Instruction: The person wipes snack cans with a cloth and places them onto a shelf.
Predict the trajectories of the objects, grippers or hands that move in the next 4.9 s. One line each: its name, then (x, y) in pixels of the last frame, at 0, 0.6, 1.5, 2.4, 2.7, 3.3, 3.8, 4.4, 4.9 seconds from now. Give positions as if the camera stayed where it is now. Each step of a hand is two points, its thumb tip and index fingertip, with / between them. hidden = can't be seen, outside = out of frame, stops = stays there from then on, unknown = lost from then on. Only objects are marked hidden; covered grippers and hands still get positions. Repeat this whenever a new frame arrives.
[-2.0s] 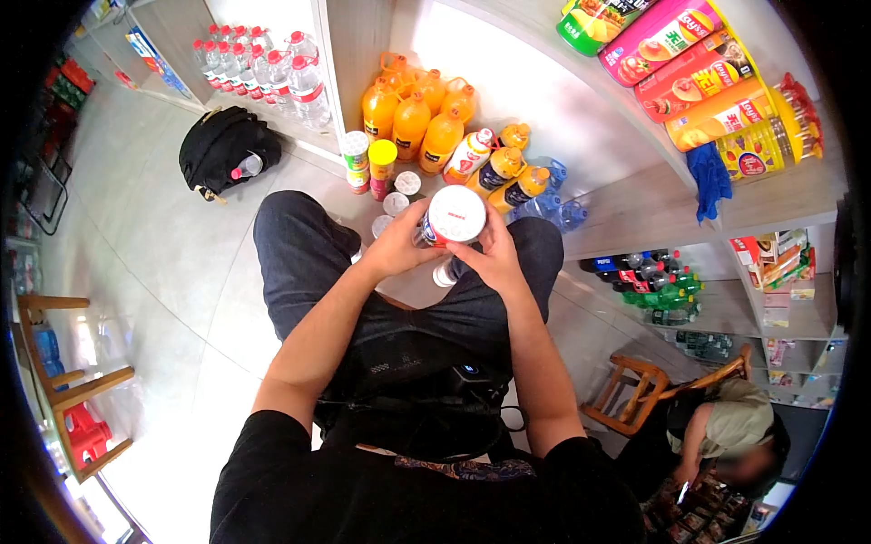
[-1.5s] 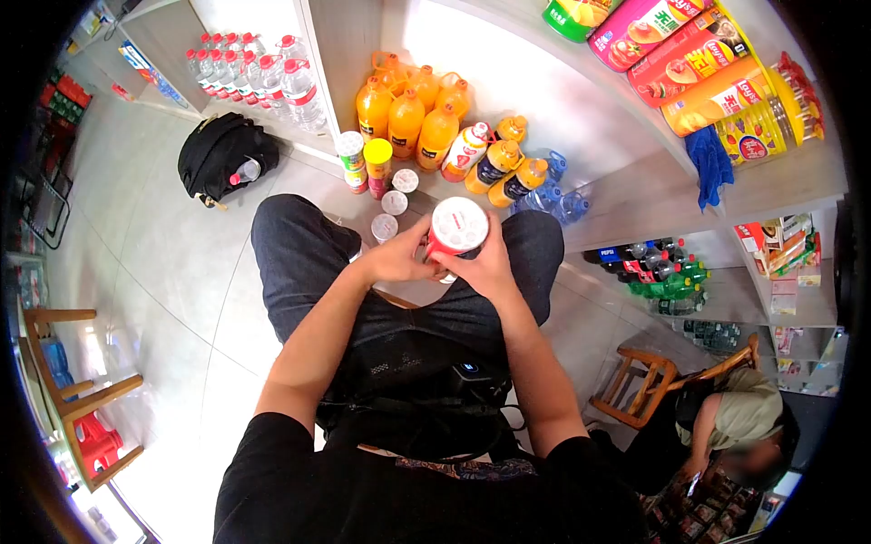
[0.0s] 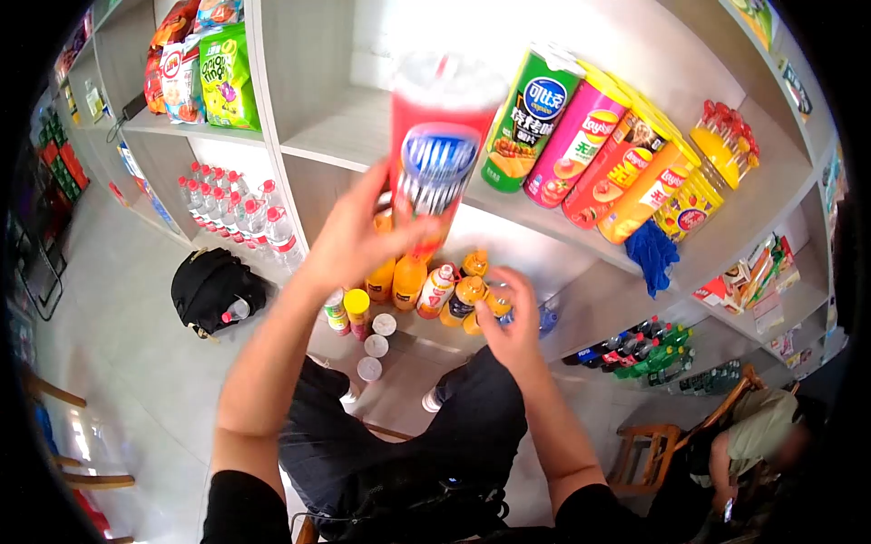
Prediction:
red Copico chip can with white lid: (435, 156) (475, 88) (494, 77) (496, 78) (496, 78) (494, 78) (487, 82) stops
left hand: (435, 227)/(413, 165) (460, 134)/(452, 103) (485, 111)/(471, 95) (483, 109)/(467, 93) (482, 108)/(468, 92) (483, 108)/(472, 95) (452, 115)/(431, 103) (362, 369)/(359, 366) (369, 365)/(360, 362)
right hand: (476, 306)/(496, 268) (426, 196)/(445, 154) (426, 196)/(437, 156) (427, 194)/(438, 157) (427, 192)/(438, 156) (426, 195)/(438, 157) (433, 195)/(439, 159) (417, 390)/(419, 387) (405, 399)/(408, 393)

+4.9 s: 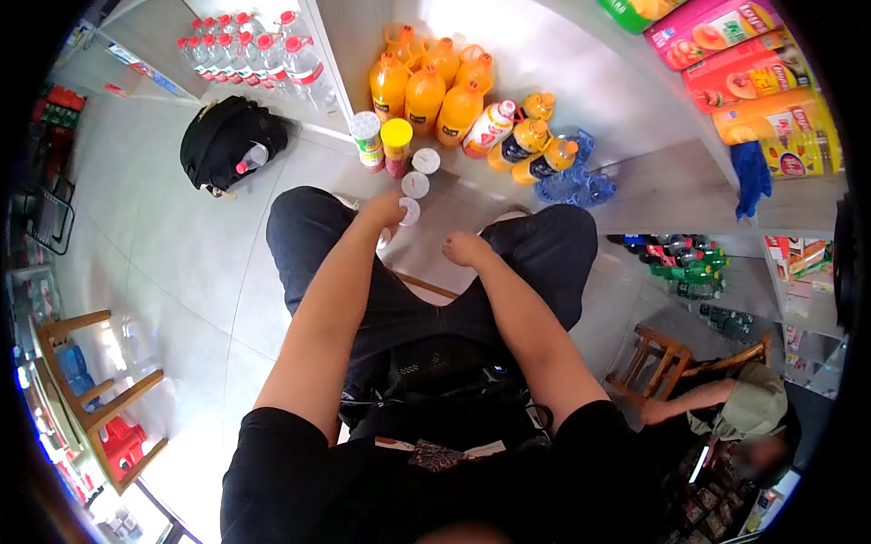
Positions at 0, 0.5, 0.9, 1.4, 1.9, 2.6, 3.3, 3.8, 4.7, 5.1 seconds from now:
red Copico chip can with white lid: (406, 214) (406, 219) (412, 217) (412, 228) (418, 229) (436, 242) (437, 239) (426, 242) (422, 232) (439, 217)
left hand: (407, 210)/(397, 206) (407, 202)/(395, 192) (411, 199)/(399, 189) (414, 209)/(407, 209) (423, 215)/(413, 210) (445, 251)/(432, 222) (441, 249)/(433, 214) (428, 252)/(417, 221) (430, 219)/(412, 208) (455, 211)/(436, 182)
right hand: (445, 252)/(449, 245) (425, 223)/(432, 214) (418, 207)/(429, 198) (413, 222)/(416, 216) (424, 216)/(431, 219) (442, 228)/(446, 228) (440, 230)/(446, 225) (436, 238)/(439, 235) (423, 212)/(427, 215) (454, 183)/(454, 196)

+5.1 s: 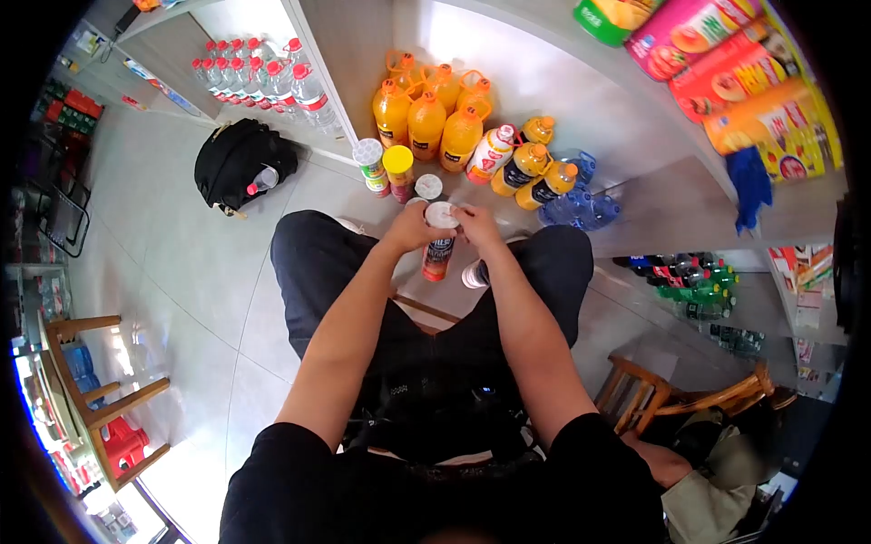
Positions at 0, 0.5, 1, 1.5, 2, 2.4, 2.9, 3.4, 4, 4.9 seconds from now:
red Copico chip can with white lid: (438, 242) (452, 256) (446, 241) (459, 230) (475, 223) (485, 255) (491, 263) stops
blue cloth: (749, 184) (749, 184) (749, 184) (743, 166) (716, 223) (508, 217) (523, 219) (517, 224) (534, 223) (515, 210)
left hand: (451, 235)/(434, 207) (461, 283)/(460, 235) (450, 273)/(446, 241) (463, 260)/(455, 231) (472, 258)/(466, 221) (475, 293)/(473, 246) (473, 295)/(478, 249) (476, 297)/(477, 248) stops
right hand: (452, 208)/(453, 221) (493, 218)/(494, 227) (584, 232)/(571, 230) (745, 173)/(756, 166) (732, 238)/(727, 232) (511, 229)/(531, 209) (530, 230)/(543, 229) (524, 233)/(527, 215) (532, 244)/(536, 240) (562, 208)/(530, 192)

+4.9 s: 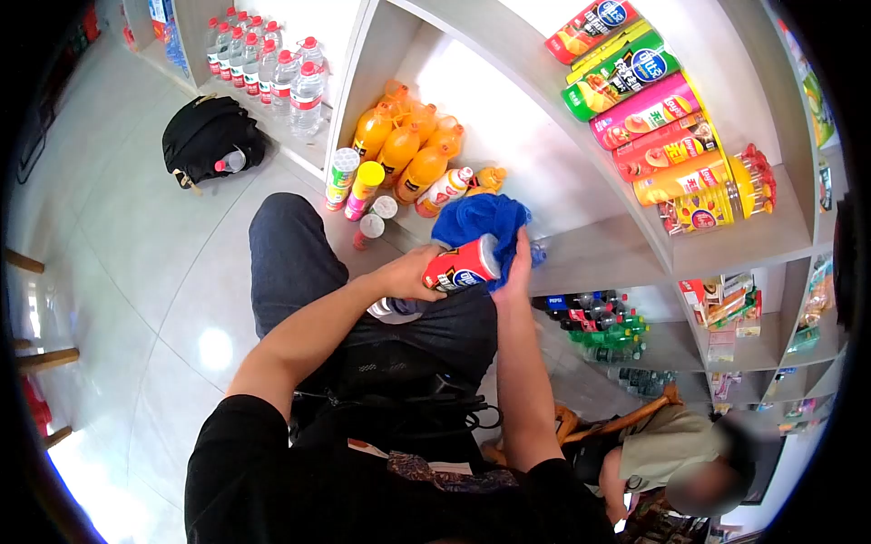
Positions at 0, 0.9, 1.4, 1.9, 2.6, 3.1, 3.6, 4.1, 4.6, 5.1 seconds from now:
red Copico chip can with white lid: (459, 267) (436, 256) (441, 226) (439, 250) (450, 253) (447, 262) (406, 249) (390, 222) (371, 211) (394, 221)
blue cloth: (483, 224) (482, 223) (445, 228) (459, 232) (457, 248) (452, 255) (413, 249) (405, 250) (400, 256) (418, 269)
left hand: (441, 297)/(448, 255) (450, 274)/(441, 232) (441, 266)/(445, 240) (442, 274)/(435, 253) (448, 285)/(455, 258) (415, 217)/(417, 213) (421, 208)/(414, 191) (393, 187)/(376, 181) (354, 167)/(354, 168) (396, 191)/(373, 175)
right hand: (524, 224)/(499, 211) (436, 240)/(450, 226) (414, 229)/(476, 222) (463, 215)/(476, 203) (445, 242)/(471, 232) (444, 251)/(463, 234) (397, 253)/(411, 230) (387, 265)/(419, 238) (390, 256)/(405, 238) (428, 246)/(415, 251)

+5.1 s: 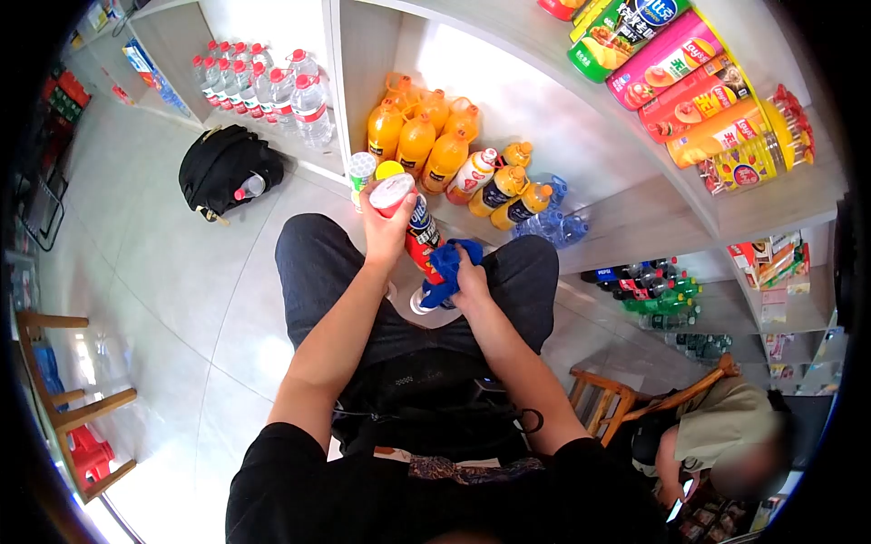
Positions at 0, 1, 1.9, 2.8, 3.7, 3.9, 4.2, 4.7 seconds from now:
red Copico chip can with white lid: (414, 226) (414, 240) (503, 201) (495, 194) (395, 210) (406, 216) (418, 216) (419, 200)
blue cloth: (450, 268) (448, 284) (497, 235) (485, 236) (437, 260) (441, 270) (449, 270) (470, 267)
left hand: (409, 195)/(383, 181) (390, 186)/(402, 178) (476, 266)/(470, 214) (457, 249)/(449, 207) (383, 186)/(385, 176) (399, 195)/(393, 180) (427, 207)/(410, 184) (444, 222)/(420, 189)
right hand: (457, 243)/(445, 250) (456, 251)/(422, 254) (517, 208)/(507, 198) (485, 217)/(490, 205) (423, 252)/(425, 241) (436, 250)/(430, 249) (440, 254)/(434, 252) (450, 250)/(449, 240)

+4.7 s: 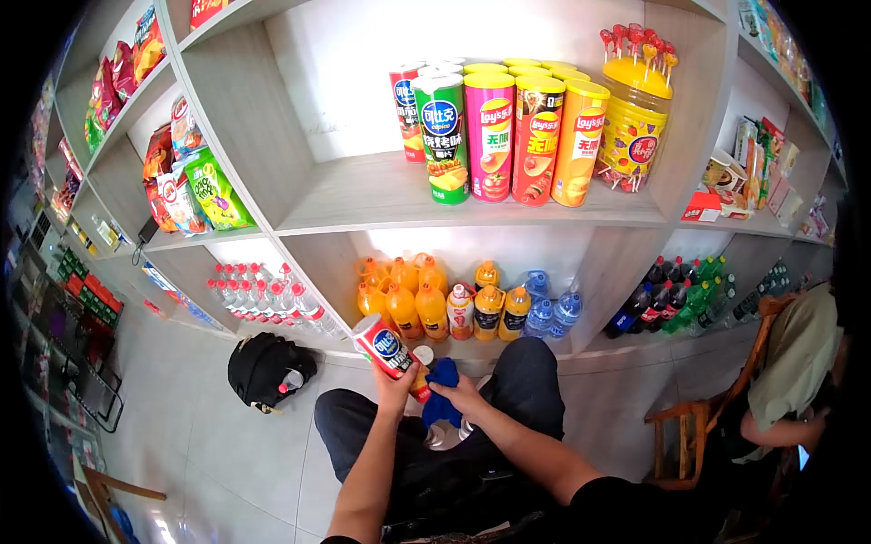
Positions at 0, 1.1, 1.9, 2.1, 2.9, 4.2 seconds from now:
red Copico chip can with white lid: (392, 356) (377, 235) (478, 298) (474, 300) (390, 204) (402, 127)
blue cloth: (442, 390) (492, 327) (616, 199) (618, 198) (625, 203) (625, 203)
left hand: (416, 365)/(390, 348) (404, 261)/(377, 229) (492, 334)/(476, 284) (489, 334)/(472, 286) (414, 248)/(392, 194) (404, 175)/(391, 154)
right hand: (432, 383)/(433, 376) (489, 328)/(506, 298) (605, 223)/(620, 186) (616, 219)/(626, 191) (384, 180)/(386, 123) (385, 229)/(392, 196)

